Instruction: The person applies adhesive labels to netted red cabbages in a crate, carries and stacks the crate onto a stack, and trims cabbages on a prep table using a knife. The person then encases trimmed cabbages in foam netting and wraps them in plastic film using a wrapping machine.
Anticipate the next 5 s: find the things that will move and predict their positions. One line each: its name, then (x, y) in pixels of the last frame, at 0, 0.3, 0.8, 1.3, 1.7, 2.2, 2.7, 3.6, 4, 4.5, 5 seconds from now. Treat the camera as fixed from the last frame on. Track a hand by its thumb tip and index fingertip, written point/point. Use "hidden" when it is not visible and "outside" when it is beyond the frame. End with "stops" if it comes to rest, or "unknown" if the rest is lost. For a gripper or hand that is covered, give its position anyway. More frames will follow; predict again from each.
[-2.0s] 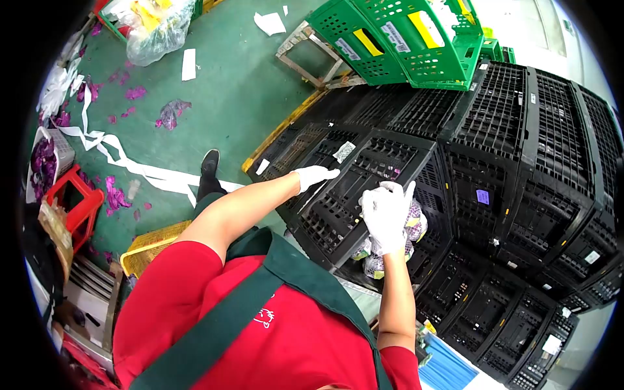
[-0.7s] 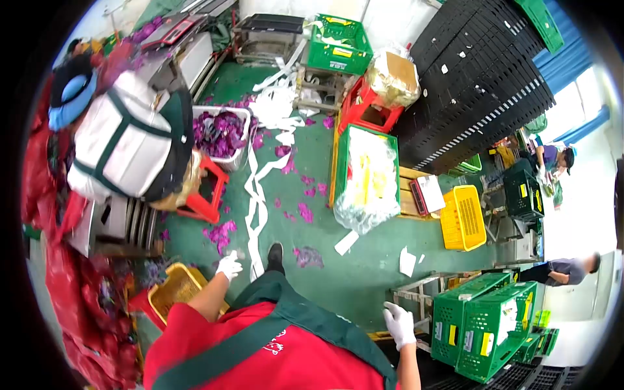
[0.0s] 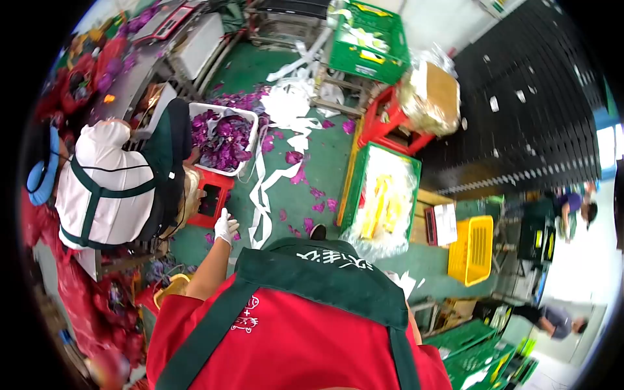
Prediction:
black folding crate: (291, 7) (291, 7) (291, 7) (291, 7) (291, 7) (291, 7) (299, 4) (302, 7) (303, 7) (304, 0) outside
left hand: (222, 207)/(228, 214) (209, 187)/(218, 195) (208, 94)/(211, 100) (243, 41)/(243, 46) (239, 29)/(239, 34) outside/(264, 4) outside outside (289, 8)/(285, 7) outside outside
right hand: (378, 272)/(375, 273) (364, 181)/(363, 183) (317, 74)/(315, 77) (305, 15)/(304, 18) (305, 3)/(305, 5) (303, 4)/(303, 6) (301, 2)/(300, 0) (303, 14)/(305, 16) (320, 3)/(321, 4) outside outside

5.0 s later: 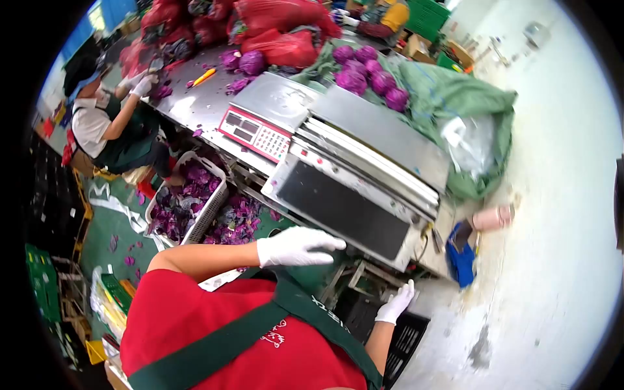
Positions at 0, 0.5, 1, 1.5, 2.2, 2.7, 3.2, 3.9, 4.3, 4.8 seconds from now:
red cabbage: (351, 82) (351, 82) (352, 83) (348, 75) (227, 64) (208, 84) (207, 96) (205, 100) stops
steel-bladed knife: (436, 238) hidden hidden hidden hidden hidden hidden hidden hidden (252, 83)
left hand: (330, 261)/(341, 245) (332, 75)/(326, 58) (353, 74)/(334, 66) (352, 70)/(336, 67) (234, 72)/(212, 54) (215, 88)/(193, 76) (214, 105)/(191, 94) (212, 105)/(206, 104) (210, 129)/(204, 127) (268, 77)/(265, 78)
right hand: (406, 286)/(410, 280) (412, 262)/(407, 255) (411, 266)/(405, 260) (411, 266)/(406, 259) (434, 233)/(430, 229) (443, 214)/(442, 213) (421, 234)/(417, 239) (441, 240)/(440, 238) (456, 232)/(457, 232) (230, 77)/(235, 73)

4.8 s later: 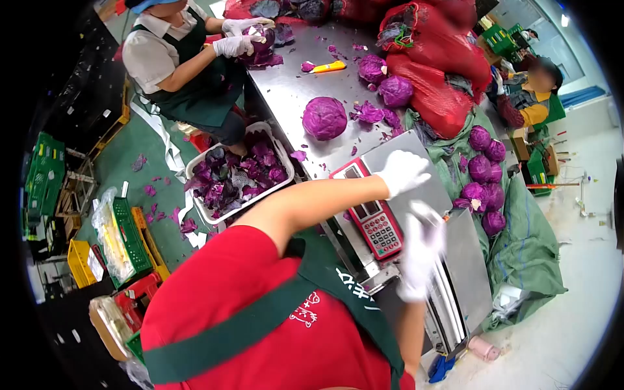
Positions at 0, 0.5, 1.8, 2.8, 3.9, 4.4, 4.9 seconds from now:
red cabbage: (325, 118) (325, 118) (325, 118) (326, 120) (323, 124) (319, 125) (313, 124)
steel-bladed knife: (421, 213) (337, 125) (399, 93) (323, 136) (353, 97) (345, 105) (344, 103)
left hand: (427, 177)/(420, 168) (403, 132)/(398, 133) (373, 140)/(373, 133) (305, 119)/(302, 129) (307, 109)/(309, 111) (302, 110)/(303, 119) (313, 134)/(314, 104)
right hand: (413, 215)/(419, 205) (328, 121)/(334, 115) (366, 109)/(370, 103) (326, 148)/(323, 156) (341, 106)/(344, 111) (335, 105)/(339, 111) (333, 96)/(338, 97)

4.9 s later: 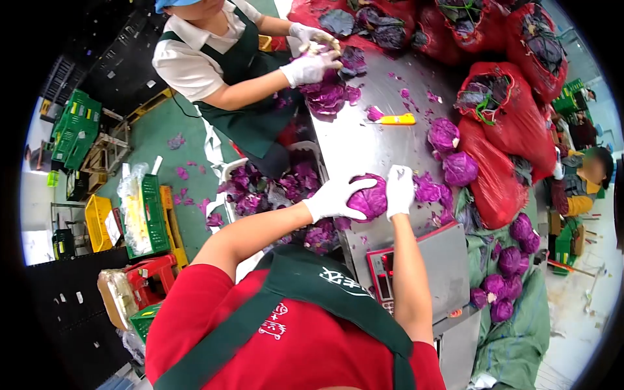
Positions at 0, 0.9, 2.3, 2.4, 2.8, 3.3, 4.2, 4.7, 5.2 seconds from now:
red cabbage: (367, 197) (389, 178) (412, 174) (409, 175) (393, 181) (378, 182) (375, 193) (372, 191) (369, 188)
steel-bladed knife: (404, 180) (404, 176) (381, 184) (375, 171) (384, 178) (392, 183) (400, 160) (385, 204) (410, 206)
cabbage stem end slice: hidden hidden hidden (385, 172) (407, 155) stops
outer cabbage leaf: hidden hidden hidden hidden hidden hidden (394, 170) (410, 175) (410, 175)
left hand: (364, 219)/(373, 182) (369, 190)/(364, 145) (381, 186)/(374, 144) (378, 186)/(372, 144) (370, 173)/(360, 149) (368, 189)/(358, 157) (358, 192)/(352, 155) (360, 184)/(354, 156) (356, 182)/(349, 154)
right hand: (395, 168)/(400, 168) (394, 187)/(397, 189) (385, 195)/(385, 193) (378, 189)/(379, 188) (372, 196)/(369, 191) (391, 193)/(392, 187) (399, 167)/(396, 169) (390, 218)/(389, 223) (404, 213)/(408, 215)

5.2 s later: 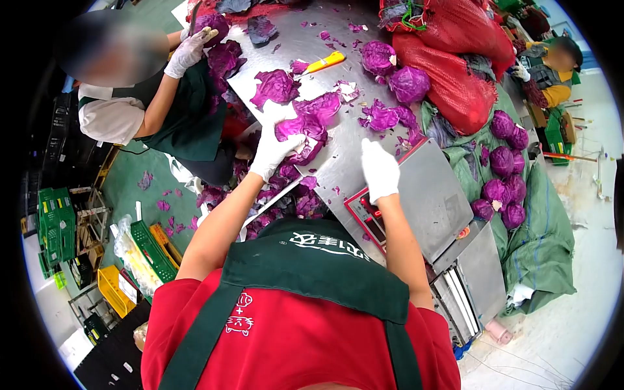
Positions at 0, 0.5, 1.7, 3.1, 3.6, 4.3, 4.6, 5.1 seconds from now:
red cabbage: (300, 138) (295, 137) (292, 139) (292, 148) (293, 137) (287, 139) (285, 139) (293, 142)
steel-bladed knife: (365, 139) (309, 117) (339, 96) (353, 96) (316, 134) (337, 119) (304, 121) (302, 124)
left hand: (300, 139)/(283, 115) (297, 139)/(282, 122) (292, 143)/(274, 128) (297, 168)/(278, 129) (309, 150)/(281, 124) (287, 134)/(264, 133) (291, 131)/(275, 114) (300, 142)/(286, 123)
right hand: (361, 148)/(368, 149) (307, 129)/(314, 115) (338, 106)/(342, 100) (352, 108)/(358, 109) (316, 146)/(320, 130) (335, 135)/(336, 122) (307, 141)/(311, 129) (312, 140)/(319, 131)

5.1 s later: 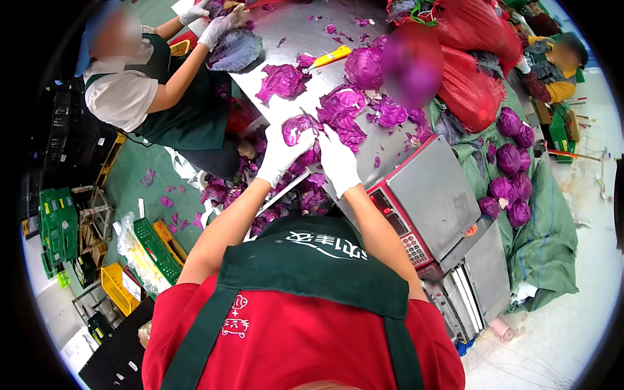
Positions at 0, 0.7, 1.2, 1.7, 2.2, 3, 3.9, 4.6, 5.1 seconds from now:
red cabbage: (301, 138) (301, 136) (301, 135) (302, 136) (300, 136) (302, 143) (291, 139) (285, 139) (281, 136)
steel-bladed knife: (311, 120) (324, 117) (323, 124) (355, 109) (338, 116) (333, 110) (327, 108) (308, 103) (307, 119)
left hand: (308, 139)/(294, 119) (300, 132)/(273, 126) (304, 130)/(285, 121) (307, 130)/(285, 123) (298, 129)/(282, 123) (306, 152)/(282, 120) (279, 135)/(282, 119) (272, 133)/(281, 120) (263, 129)/(281, 122)
right hand: (321, 137)/(328, 127) (329, 138)/(332, 130) (322, 142)/(332, 127) (351, 125)/(351, 122) (326, 132)/(335, 129) (318, 135)/(333, 125) (320, 136)/(330, 114) (308, 127)/(312, 123) (298, 125)/(305, 111)

